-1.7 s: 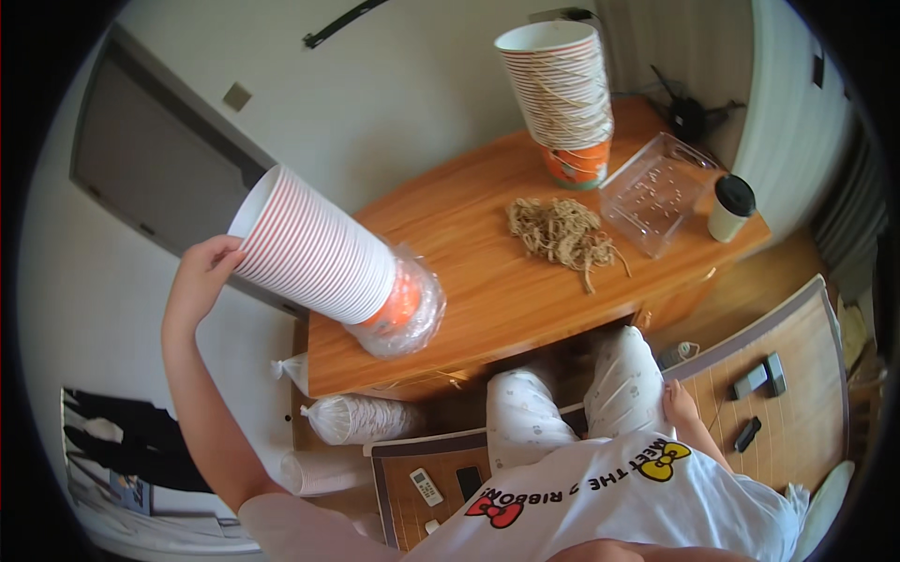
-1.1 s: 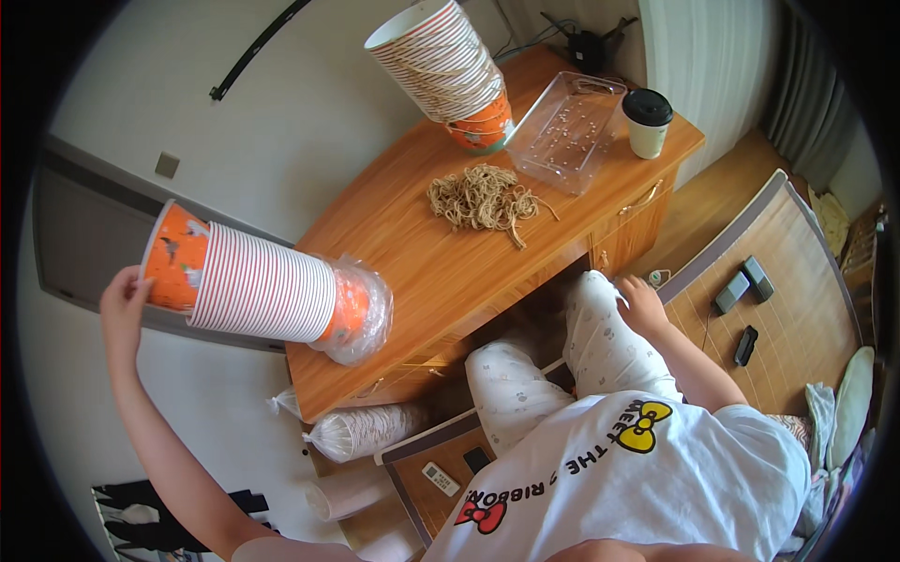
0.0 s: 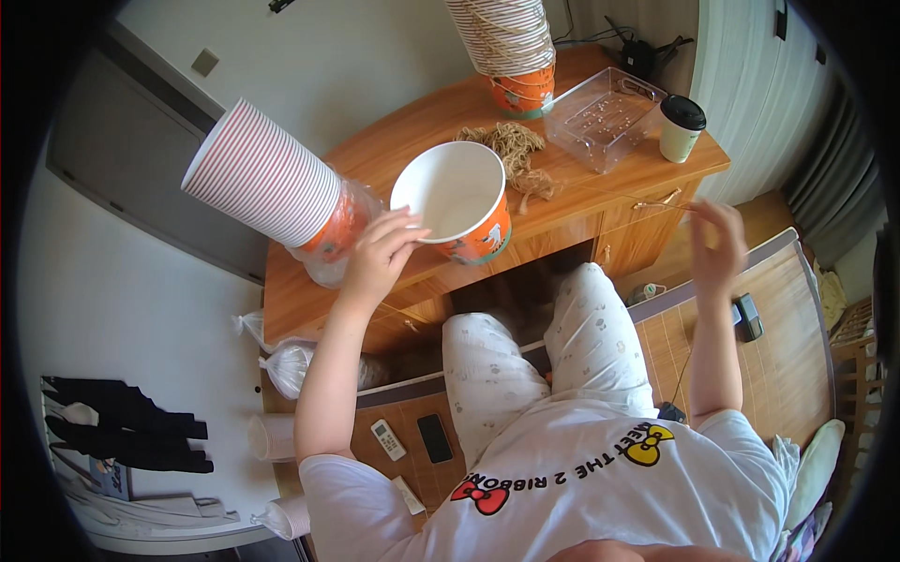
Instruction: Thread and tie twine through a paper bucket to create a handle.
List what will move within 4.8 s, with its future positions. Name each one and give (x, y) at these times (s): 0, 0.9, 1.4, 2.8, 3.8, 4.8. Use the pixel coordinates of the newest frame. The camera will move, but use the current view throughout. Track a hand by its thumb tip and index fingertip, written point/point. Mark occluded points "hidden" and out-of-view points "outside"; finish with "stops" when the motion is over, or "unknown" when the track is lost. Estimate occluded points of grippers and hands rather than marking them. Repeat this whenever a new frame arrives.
piece of twine: (664, 207) (555, 373) (551, 352) (497, 297) (469, 285) (473, 262)
left hand: (414, 242)/(422, 230) (555, 372)/(561, 351) (550, 357)/(554, 351) (467, 256)/(481, 274) (451, 259)/(460, 265) (447, 233)/(449, 231)
right hand: (697, 218)/(703, 208) (560, 374)/(554, 365) (555, 352)/(548, 342) (540, 337)/(533, 317) (476, 306)/(477, 300) (482, 294)/(483, 293)

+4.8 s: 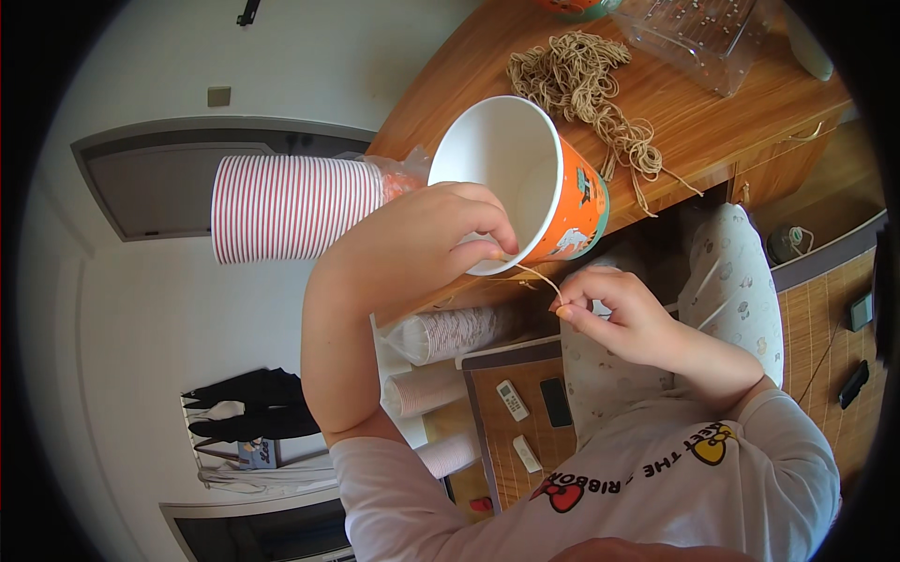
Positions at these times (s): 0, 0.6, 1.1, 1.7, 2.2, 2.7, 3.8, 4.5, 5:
piece of twine: (543, 278) (548, 285) (537, 286) (558, 268) (557, 266) (549, 287) (542, 295) stops
left hand: (494, 253)/(500, 245) (457, 256)/(462, 252) (543, 325)/(538, 318) (558, 294)/(541, 272) (580, 279)/(572, 273) (574, 314)/(566, 304) (567, 331)/(554, 323) (573, 343)/(567, 314) (566, 343)/(565, 315)
right hand: (563, 314)/(566, 309) (567, 314)/(568, 307) (570, 325)/(564, 317) (587, 292)/(592, 292) (596, 275)/(603, 277) (603, 328)/(608, 319) (590, 335)/(580, 319) (579, 341)/(576, 325) (579, 345)/(570, 334)

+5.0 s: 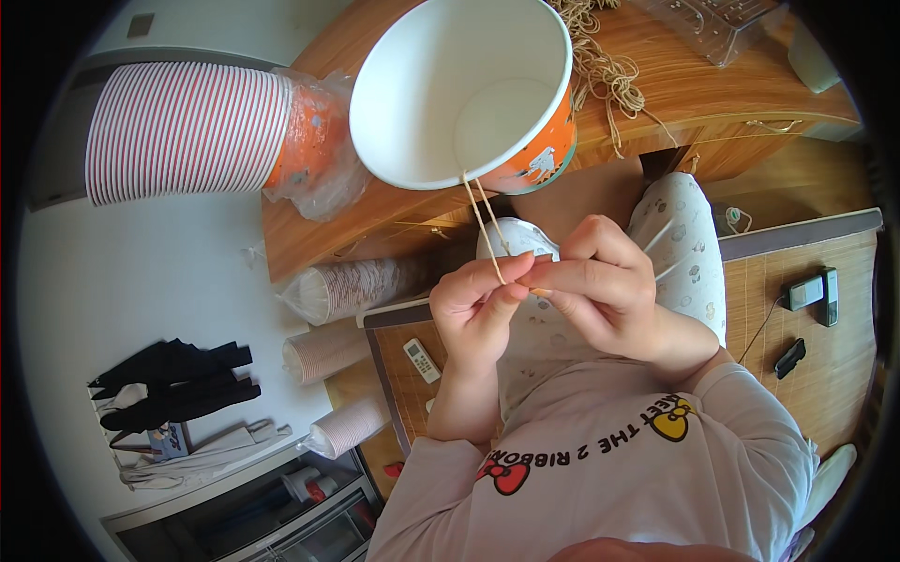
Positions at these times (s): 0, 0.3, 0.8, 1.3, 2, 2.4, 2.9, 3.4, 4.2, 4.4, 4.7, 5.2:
piece of twine: (489, 232) (489, 231) (472, 232) (467, 238) (465, 242) (461, 245) (463, 238) (471, 237) (458, 235) (455, 252) stops
left hand: (523, 292)/(522, 257) (518, 279)/(508, 258) (478, 280)/(464, 271) (461, 284)/(442, 285) (453, 292)/(437, 294) (456, 285)/(437, 284) (456, 292)/(441, 286) (462, 291)/(446, 286) (455, 295)/(436, 292) (446, 292)/(431, 290) stops
right hand: (537, 295)/(531, 279) (537, 287)/(537, 272) (501, 283)/(500, 269) (495, 301)/(464, 286) (493, 311)/(445, 295) (476, 309)/(450, 302) (467, 301)/(436, 291) (472, 296)/(466, 272) (453, 310)/(440, 264) (477, 308)/(476, 277) (470, 302)/(468, 295) (470, 315)/(457, 307)

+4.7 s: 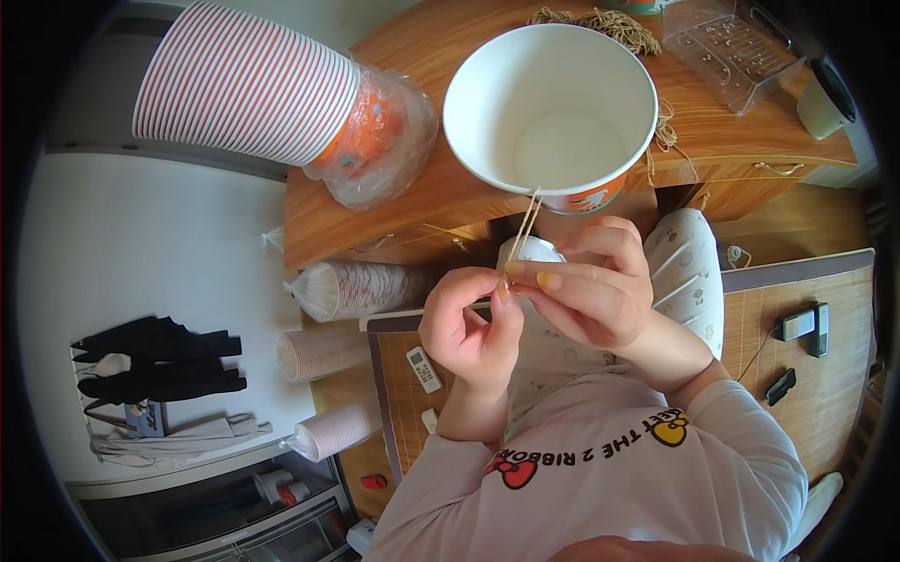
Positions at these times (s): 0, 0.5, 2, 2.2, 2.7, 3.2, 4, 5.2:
orange paper bucket: (550, 114) (550, 114) (550, 114) (550, 114) (529, 127) (543, 112) (552, 113) (539, 120)
piece of twine: (522, 236) (519, 238) (543, 234) (557, 228) (553, 225) (562, 216) (561, 226) (539, 227)
left hand: (501, 284)/(488, 278) (499, 287)/(486, 282) (535, 260)/(538, 244) (550, 262)/(547, 249) (541, 252)/(543, 239) (536, 250)/(543, 238) (551, 273)/(548, 254) (529, 266)/(512, 262)
right hand: (524, 290)/(541, 273) (527, 299)/(527, 284) (503, 523)/(501, 520) (457, 520)/(453, 506) (473, 473)/(476, 481) (564, 275)/(551, 274) (570, 285)/(566, 269) (535, 286)/(521, 268)

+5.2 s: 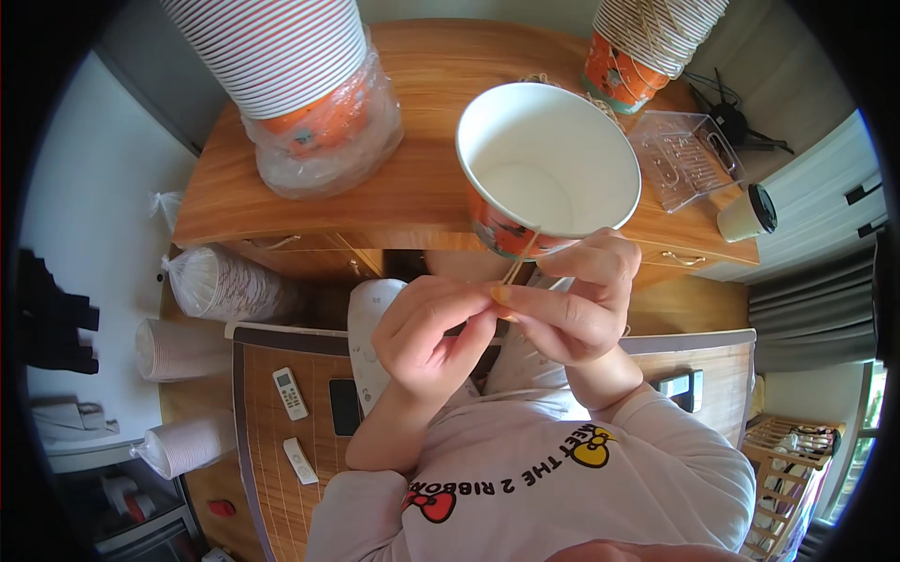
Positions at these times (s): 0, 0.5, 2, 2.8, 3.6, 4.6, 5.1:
left hand: (487, 298)/(482, 289) (490, 294)/(480, 285) (496, 295)/(496, 284) (500, 295)/(501, 288) (513, 295)/(515, 291) (505, 292)/(510, 275) (505, 275)/(505, 267)
right hand: (500, 316)/(503, 295) (525, 314)/(543, 308) (519, 284)/(554, 290) (520, 292)/(564, 293) (529, 298)/(578, 277) (523, 282)/(556, 267) (520, 273)/(547, 264)

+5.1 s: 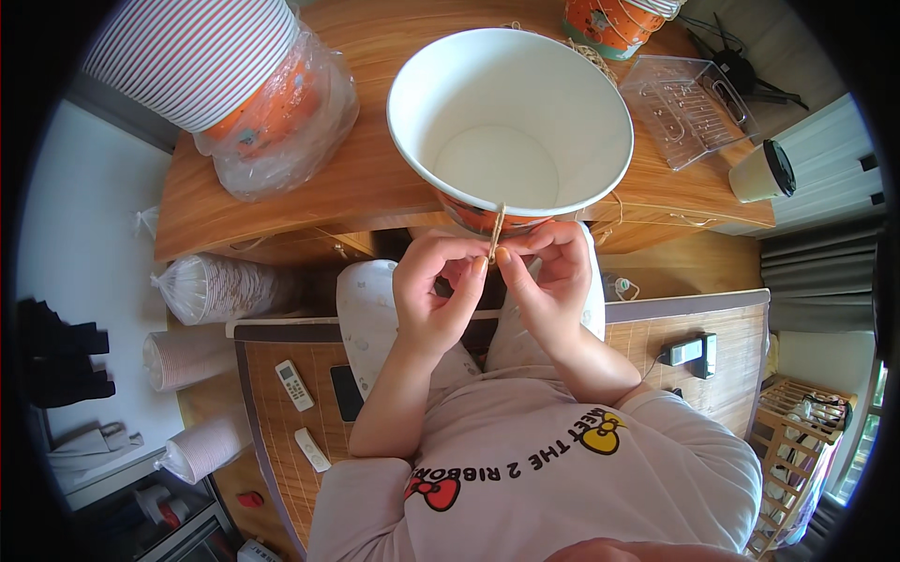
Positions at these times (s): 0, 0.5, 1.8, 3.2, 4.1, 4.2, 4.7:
left hand: (484, 259)/(483, 251) (492, 278)/(492, 266) (479, 305)/(504, 294) (479, 291)/(500, 272) (506, 307)/(506, 292) (510, 309)/(508, 296) (512, 310)/(509, 299)
right hand: (501, 255)/(532, 243) (505, 280)/(534, 260) (502, 269)/(538, 245) (508, 301)/(563, 323) (525, 301)/(567, 292) (508, 300)/(540, 288) (503, 281)/(535, 264)

